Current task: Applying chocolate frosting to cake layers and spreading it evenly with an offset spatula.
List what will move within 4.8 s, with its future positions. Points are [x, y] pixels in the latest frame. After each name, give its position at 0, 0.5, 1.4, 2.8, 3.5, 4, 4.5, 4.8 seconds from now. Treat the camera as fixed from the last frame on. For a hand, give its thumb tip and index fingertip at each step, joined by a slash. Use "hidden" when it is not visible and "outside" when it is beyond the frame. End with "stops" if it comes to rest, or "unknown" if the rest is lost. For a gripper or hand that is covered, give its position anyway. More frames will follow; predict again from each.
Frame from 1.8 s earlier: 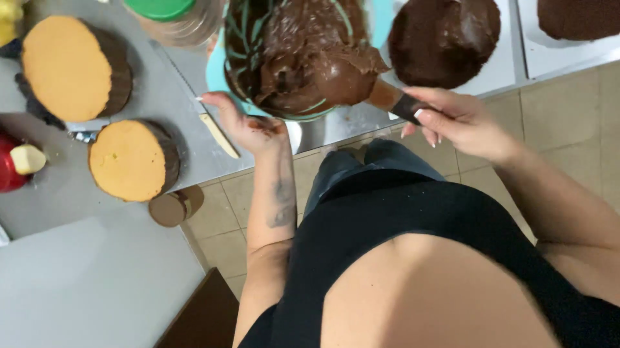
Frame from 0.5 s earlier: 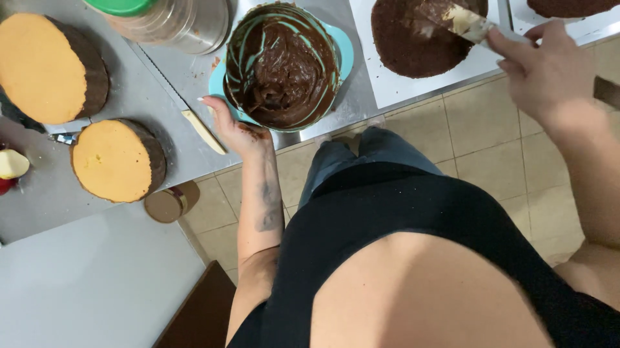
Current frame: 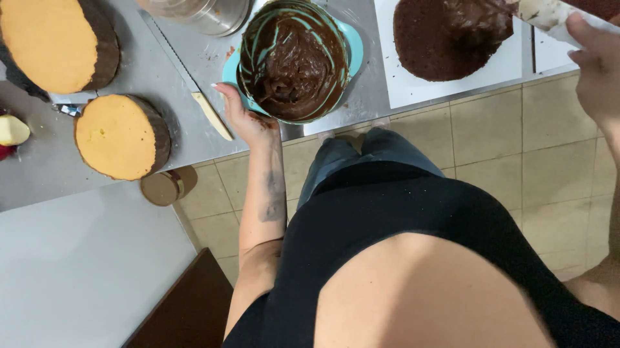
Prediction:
teal bowl of chocolate frosting: [294, 62] [306, 62] [295, 79] [260, 72] [262, 48] stops
offset spatula with wooden handle: [572, 23] [517, 52] [417, 106] [545, 67] outside outside outside outside
left hand: [216, 88]/[241, 72] [220, 83]/[238, 66] [209, 98]/[234, 70] [186, 117]/[207, 83] [331, 79]/[329, 52] [403, 78]/[402, 53] [403, 77]/[405, 54] [409, 79]/[408, 51]
right hand: [586, 43]/[574, 20] [578, 61]/[579, 26] [435, 131]/[423, 104] [560, 88]/[555, 48] outside outside outside outside

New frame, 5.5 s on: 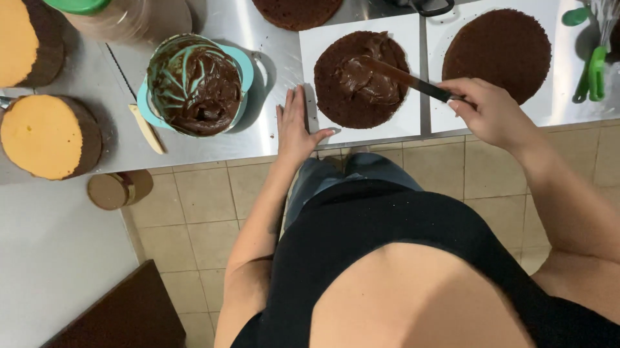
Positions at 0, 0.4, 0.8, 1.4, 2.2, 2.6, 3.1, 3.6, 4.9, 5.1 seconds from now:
offset spatula with wooden handle: [431, 90] [419, 107] [438, 106] [394, 134] [385, 144] [434, 120] [431, 107] [413, 115] [410, 94] [429, 85]
left hand: [335, 136]/[299, 88] [336, 142]/[300, 86] [336, 145]/[302, 90] [331, 145]/[295, 89] [340, 143]/[306, 86] [338, 147]/[304, 91] [340, 145]/[306, 89] stops
right hand: [455, 107]/[438, 86] [431, 125]/[408, 105] [443, 119]/[421, 100] [406, 154]/[393, 134] [391, 165]/[385, 144] [451, 134]/[431, 119] [436, 126]/[431, 108] [415, 139]/[413, 116] [422, 107]/[400, 90] [432, 104]/[426, 80]

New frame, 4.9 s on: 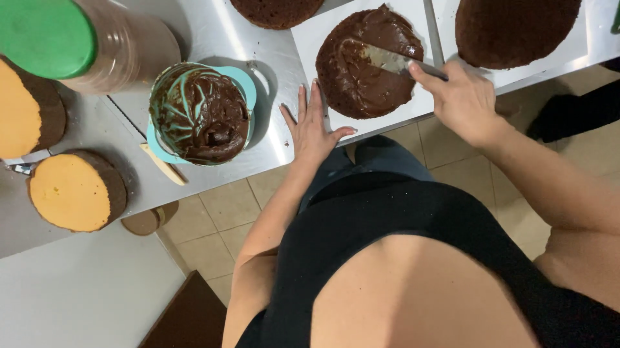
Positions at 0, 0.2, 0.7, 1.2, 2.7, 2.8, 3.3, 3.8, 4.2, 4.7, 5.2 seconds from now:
offset spatula with wooden handle: [422, 70] [443, 56] [431, 85] [425, 86] [471, 103] [464, 94] [405, 132] [462, 112] [477, 84] [461, 84] [442, 81]
right hand: [438, 82]/[410, 68] [449, 76]/[438, 51] [439, 98]/[426, 85] [423, 101]/[418, 78] [480, 112]/[461, 98] [471, 108]/[466, 88] [417, 151]/[407, 132] [466, 112]/[456, 105] [487, 99]/[478, 79] [470, 97]/[463, 77] [405, 111]/[451, 61]

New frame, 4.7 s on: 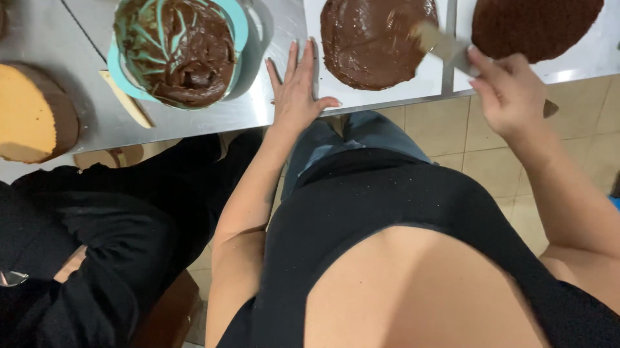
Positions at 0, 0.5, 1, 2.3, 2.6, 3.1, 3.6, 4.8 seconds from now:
offset spatula with wooden handle: [470, 62] [450, 56] [457, 90] [429, 74] [449, 71] [437, 75] [464, 103] [443, 47]
right hand: [476, 78]/[473, 53] [404, 85]/[464, 34] [422, 132]/[479, 78] [397, 106]/[443, 47] [413, 98]/[471, 51] [398, 103]/[454, 53] [457, 112]/[464, 85] [447, 64]/[444, 35]

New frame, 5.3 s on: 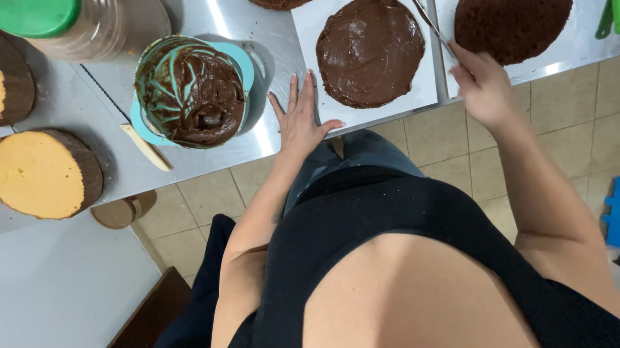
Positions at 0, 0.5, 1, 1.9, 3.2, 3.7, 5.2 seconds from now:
offset spatula with wooden handle: [449, 48] [455, 23] [441, 80] [397, 74] [412, 76] [397, 90] [418, 69]
right hand: [458, 70]/[454, 46] [461, 27]/[454, 14] [440, 91]/[435, 72] [402, 94]/[401, 71] [418, 97]/[416, 74] [405, 102]/[397, 81] [428, 69]/[399, 61]

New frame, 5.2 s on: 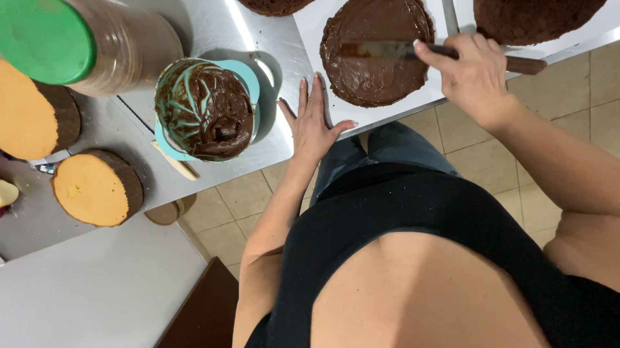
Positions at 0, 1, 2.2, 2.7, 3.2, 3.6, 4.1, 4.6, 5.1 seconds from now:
offset spatula with wooden handle: [436, 52] [450, 110] [489, 115] [533, 59] [570, 2] [466, 91] [435, 68] [453, 42] [446, 4]
right hand: [448, 50]/[412, 47] [448, 116]/[439, 105] [487, 119]/[485, 104] [538, 49]/[538, 53] [577, 16]/outside [464, 107]/[467, 80] [435, 82]/[435, 57] [467, 61]/[457, 38] [455, 2]/outside

